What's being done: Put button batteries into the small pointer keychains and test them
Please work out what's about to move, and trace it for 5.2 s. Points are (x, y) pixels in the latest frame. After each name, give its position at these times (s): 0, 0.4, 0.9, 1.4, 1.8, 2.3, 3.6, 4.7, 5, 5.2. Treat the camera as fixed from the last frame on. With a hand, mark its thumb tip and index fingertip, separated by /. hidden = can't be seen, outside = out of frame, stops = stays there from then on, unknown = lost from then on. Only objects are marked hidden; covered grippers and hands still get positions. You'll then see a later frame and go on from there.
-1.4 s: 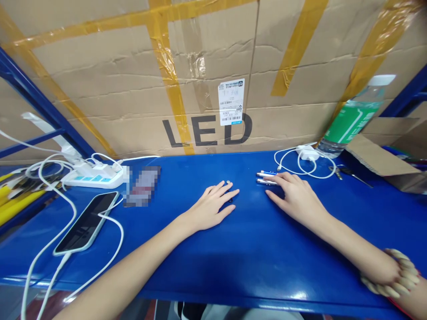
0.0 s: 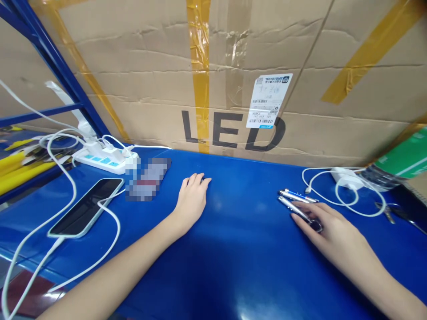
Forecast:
silver pointer keychain: (295, 210) (284, 216) (293, 209) (289, 220) (290, 223) (272, 232) (283, 228) (288, 225) stops
left hand: (206, 184)/(211, 178) (224, 198)/(228, 185) (225, 189)/(227, 174) (240, 202)/(248, 198) (249, 209)/(255, 206) (259, 226)/(262, 232) (232, 198)/(250, 201) stops
right hand: (294, 214)/(290, 204) (286, 217)/(282, 213) (294, 215)/(279, 200) (286, 220)/(273, 216) (284, 223)/(270, 210) (275, 235)/(258, 217) (277, 228)/(265, 226) (276, 224)/(271, 227) (279, 224)/(271, 225) (280, 226)/(269, 223)

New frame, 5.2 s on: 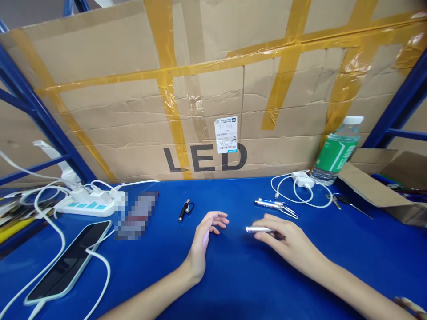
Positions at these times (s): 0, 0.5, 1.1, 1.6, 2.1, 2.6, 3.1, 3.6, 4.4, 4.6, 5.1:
left hand: (210, 215)/(227, 218) (211, 217)/(228, 219) (216, 217)/(225, 220) (217, 223)/(223, 220) (218, 223)/(224, 221) (218, 220)/(224, 221) (220, 221)/(224, 222) (218, 221)/(224, 222) (215, 219)/(223, 221) (210, 217)/(223, 220) (211, 217)/(224, 222)
right hand: (252, 231)/(247, 231) (253, 232)/(246, 233) (253, 229)/(241, 227) (249, 233)/(252, 241) (248, 234)/(244, 237) (247, 236)/(243, 238) (246, 238)/(244, 239) (248, 236)/(245, 236) (247, 238)/(247, 239) (248, 237)/(247, 238) (249, 235)/(245, 235)

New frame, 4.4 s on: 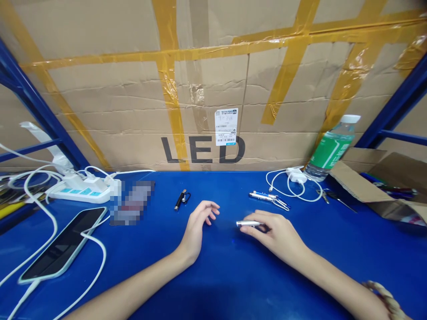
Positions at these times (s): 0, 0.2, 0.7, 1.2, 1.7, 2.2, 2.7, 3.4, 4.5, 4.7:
left hand: (211, 208)/(219, 210) (207, 205)/(219, 208) (207, 205)/(220, 211) (208, 206)/(220, 211) (208, 207)/(219, 212) (208, 206)/(220, 212) (209, 207)/(220, 212) (209, 207)/(220, 212) (208, 206)/(224, 198) (209, 208)/(225, 196)
right hand: (241, 226)/(240, 227) (241, 225)/(240, 226) (243, 223)/(239, 224) (243, 223)/(239, 224) (241, 226)/(237, 225) (243, 224)/(238, 225) (247, 218)/(238, 217) (242, 225)/(240, 226) (245, 219)/(238, 221) (246, 222)/(240, 223)

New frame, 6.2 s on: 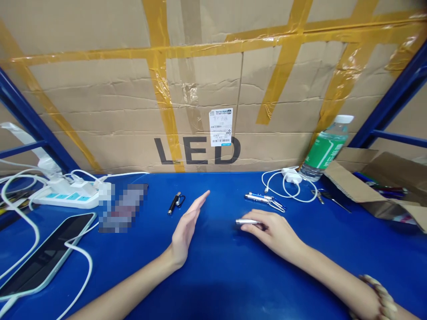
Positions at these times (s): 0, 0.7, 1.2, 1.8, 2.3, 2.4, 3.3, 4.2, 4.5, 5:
silver pointer keychain: (248, 222) (249, 219) (229, 228) (203, 202) (190, 200) (189, 200) (181, 205) stops
silver pointer keychain: (257, 198) (257, 198) (257, 198) (257, 198) (255, 198) (256, 198) (256, 210) (254, 218) (253, 218) (253, 212)
left hand: (196, 206)/(209, 191) (198, 208)/(216, 195) (220, 228)/(229, 223) (214, 226)/(211, 206) (208, 221)/(204, 200) (209, 220)/(205, 202) (210, 219)/(218, 212) (199, 209)/(201, 197) (200, 210)/(198, 198) (202, 212)/(195, 200)
right hand: (241, 224)/(238, 226) (244, 220)/(237, 220) (244, 229)/(231, 225) (250, 217)/(244, 201) (251, 216)/(250, 197) (252, 216)/(250, 197) (253, 215)/(249, 202) (250, 217)/(247, 216) (250, 216)/(248, 218) (252, 210)/(244, 210)

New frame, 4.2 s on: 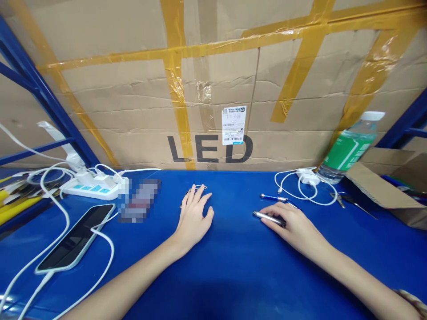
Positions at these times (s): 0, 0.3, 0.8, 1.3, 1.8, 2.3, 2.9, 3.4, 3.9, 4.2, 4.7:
left hand: (210, 206)/(212, 194) (211, 207)/(209, 196) (213, 209)/(206, 197) (221, 210)/(230, 202) (215, 207)/(227, 200) (214, 206)/(229, 203) stops
right hand: (262, 217)/(258, 215) (262, 216)/(259, 218) (264, 210)/(256, 209) (257, 219)/(251, 214) (255, 222)/(250, 218) (256, 222)/(251, 218) (255, 225)/(250, 221) (255, 225)/(249, 223) (254, 226)/(251, 224) stops

